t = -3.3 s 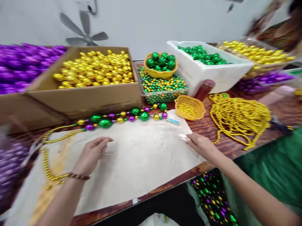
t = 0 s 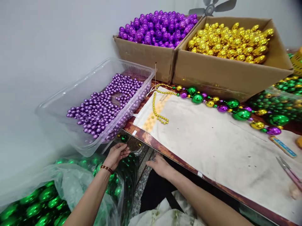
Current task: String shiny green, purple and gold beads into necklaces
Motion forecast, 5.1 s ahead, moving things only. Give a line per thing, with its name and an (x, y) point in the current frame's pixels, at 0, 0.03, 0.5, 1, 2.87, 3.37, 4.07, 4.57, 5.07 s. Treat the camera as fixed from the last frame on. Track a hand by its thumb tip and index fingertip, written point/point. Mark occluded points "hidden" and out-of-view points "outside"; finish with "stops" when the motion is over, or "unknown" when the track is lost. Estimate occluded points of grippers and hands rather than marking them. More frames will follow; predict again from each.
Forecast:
thin white thread: (138, 151) (137, 152) (159, 178) (155, 149) hidden hidden (260, 158) (287, 170) (285, 170)
left hand: (128, 145)/(126, 146) (128, 146)/(126, 147) (122, 142)/(119, 143) (145, 144)/(145, 146) (136, 156)/(132, 155) unknown
right hand: (147, 164)/(147, 156) (146, 161)/(146, 155) (172, 169)/(169, 178) unknown

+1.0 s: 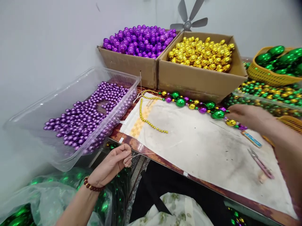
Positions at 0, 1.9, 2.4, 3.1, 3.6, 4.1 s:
thin white thread: (141, 154) hidden hidden (233, 153) (254, 161) (252, 161)
left hand: (131, 150)/(130, 153) (125, 164)/(120, 164) unknown

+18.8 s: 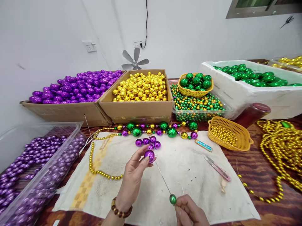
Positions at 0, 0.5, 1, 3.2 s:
left hand: (148, 157)/(148, 146) (151, 163)/(149, 151) (148, 156)/(149, 148) (191, 98)/(193, 99)

